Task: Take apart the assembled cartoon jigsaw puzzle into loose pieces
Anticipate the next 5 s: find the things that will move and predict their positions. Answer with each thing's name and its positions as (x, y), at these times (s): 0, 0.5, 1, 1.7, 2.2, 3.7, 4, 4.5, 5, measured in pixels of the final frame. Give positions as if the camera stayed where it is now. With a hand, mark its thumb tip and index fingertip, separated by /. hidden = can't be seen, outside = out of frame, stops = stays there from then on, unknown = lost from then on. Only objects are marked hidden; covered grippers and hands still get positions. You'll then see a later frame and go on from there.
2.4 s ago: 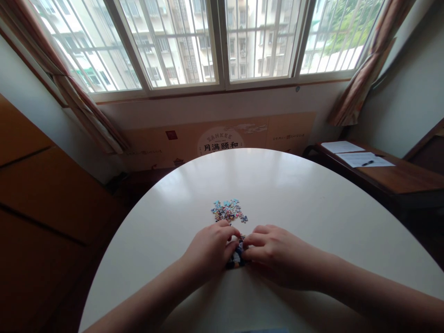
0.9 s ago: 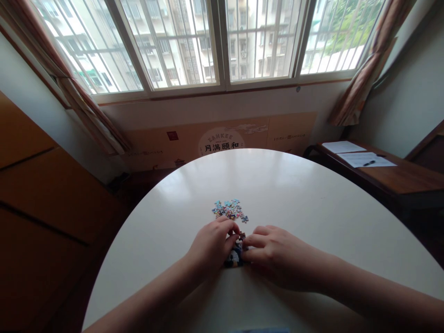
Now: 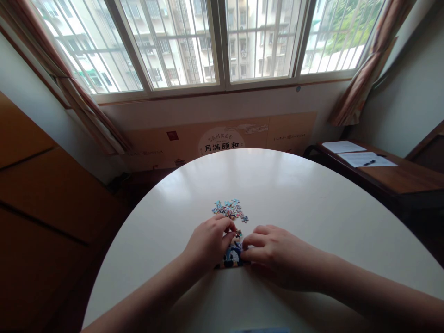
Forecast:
assembled cartoon jigsaw puzzle: (234, 255) (234, 255) (235, 256) (243, 257) (249, 255) stops
left hand: (231, 232)/(234, 234) (231, 232)/(233, 234) (234, 233)/(233, 235) (231, 239)/(242, 233) (225, 238)/(229, 242) (219, 230)/(224, 232) (221, 221)/(224, 222) (218, 209)/(216, 211) (231, 235)/(232, 235)
right hand: (253, 264)/(249, 266) (254, 265)/(250, 266) (254, 265)/(248, 266) (258, 262)/(261, 268) (269, 246)/(274, 255) (259, 262)/(252, 263) stops

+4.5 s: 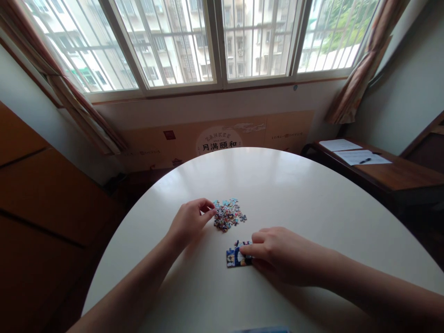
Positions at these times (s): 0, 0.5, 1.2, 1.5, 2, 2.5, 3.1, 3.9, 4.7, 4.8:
dark jigsaw piece: hidden hidden hidden (235, 246) (234, 239) (237, 240) (221, 222) (211, 222) hidden hidden
dark jigsaw piece: hidden hidden hidden (242, 246) (241, 238) (245, 238) (243, 240) (244, 243) (243, 241) (237, 235)
left hand: (216, 209)/(214, 211) (229, 235)/(229, 235) (232, 249)/(236, 247) (231, 250)/(235, 245) (229, 238)/(233, 239) (231, 237)/(235, 238) (221, 222)/(222, 223) (209, 216)/(208, 216) (238, 241)/(239, 245) (231, 233)/(233, 237)
right hand: (256, 261)/(253, 263) (256, 261)/(252, 262) (259, 259)/(256, 261) (258, 260)/(256, 262) (257, 260)/(257, 263) (251, 242)/(246, 233) (252, 240)/(249, 244) (252, 242)/(252, 246) (250, 243)/(249, 245) (250, 243)/(249, 244)

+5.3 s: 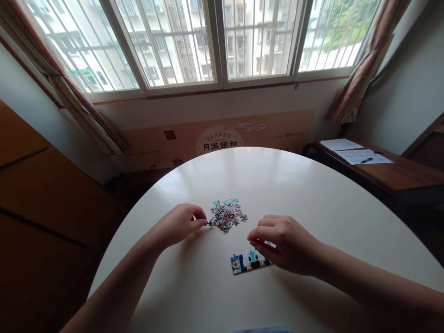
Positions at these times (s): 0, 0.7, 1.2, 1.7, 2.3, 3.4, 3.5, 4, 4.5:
reddish jigsaw piece: hidden (262, 244) (261, 243) (260, 245) (258, 248) (257, 232) (258, 229) (256, 231) (248, 243)
left hand: (208, 221)/(206, 225) (221, 222)/(222, 226) (233, 250)/(235, 249) (239, 268)/(250, 264) (235, 268)/(250, 266) (210, 212)/(209, 217) (208, 213)/(205, 218) (209, 207)/(204, 214) (245, 246)/(245, 249)
right hand: (255, 243)/(253, 246) (269, 247)/(263, 251) (266, 253)/(262, 246) (267, 253)/(258, 244) (263, 251)/(262, 248) (257, 231)/(255, 234) (259, 228)/(255, 231) (259, 229)/(253, 231) (252, 241)/(252, 244)

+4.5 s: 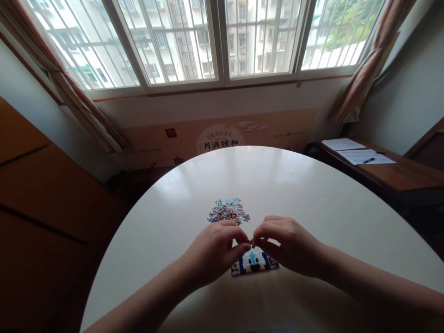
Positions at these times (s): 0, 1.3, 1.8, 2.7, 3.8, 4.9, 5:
strip of joined jigsaw pieces: (238, 267) (239, 266) (241, 261) (242, 253) (249, 244) (253, 249) (253, 249)
left hand: (249, 247)/(249, 250) (234, 263)/(231, 263) (235, 265)/(235, 263) (236, 253)/(239, 253) (246, 242)/(246, 242) (209, 209)/(210, 209) (210, 217)/(208, 219)
right hand: (257, 242)/(257, 245) (261, 264)/(254, 265) (260, 270)/(254, 271) (258, 267)/(258, 270) (255, 248)/(255, 248) (258, 250)/(260, 253) (258, 250)/(260, 253)

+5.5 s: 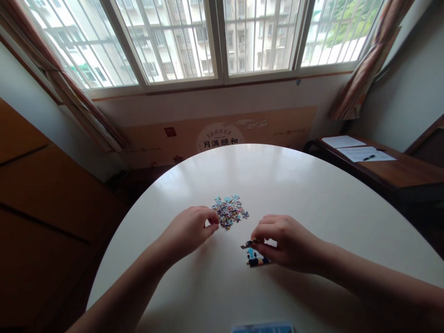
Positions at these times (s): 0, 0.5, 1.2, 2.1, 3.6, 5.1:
left hand: (216, 226)/(219, 230) (249, 247)/(247, 248) (247, 243)/(246, 248) (247, 236)/(245, 243) (246, 239)/(244, 244) (245, 240)/(242, 245)

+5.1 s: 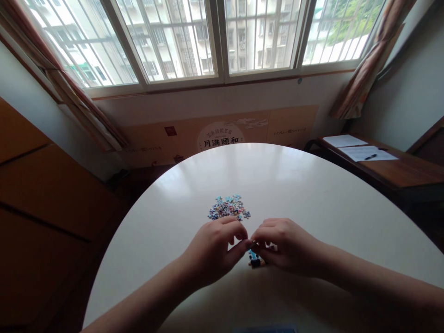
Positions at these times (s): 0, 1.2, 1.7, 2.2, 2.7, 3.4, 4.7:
strip of joined jigsaw pieces: (251, 242) (249, 238) (250, 234) (251, 234) (250, 235) (249, 234) (252, 227)
small jigsaw piece: hidden (242, 227) (231, 232) (215, 222) hidden hidden hidden
left hand: (247, 241)/(244, 246) (239, 226)/(238, 233) (230, 230)/(228, 235) (216, 213)/(213, 217) (243, 238)/(242, 244) (241, 233)/(240, 239) (243, 234)/(244, 226)
right hand: (255, 250)/(256, 252) (256, 241)/(254, 243) (257, 235)/(254, 236) (259, 236)/(256, 238) (256, 238)/(254, 239) (254, 237)/(252, 237) (256, 231)/(249, 232)

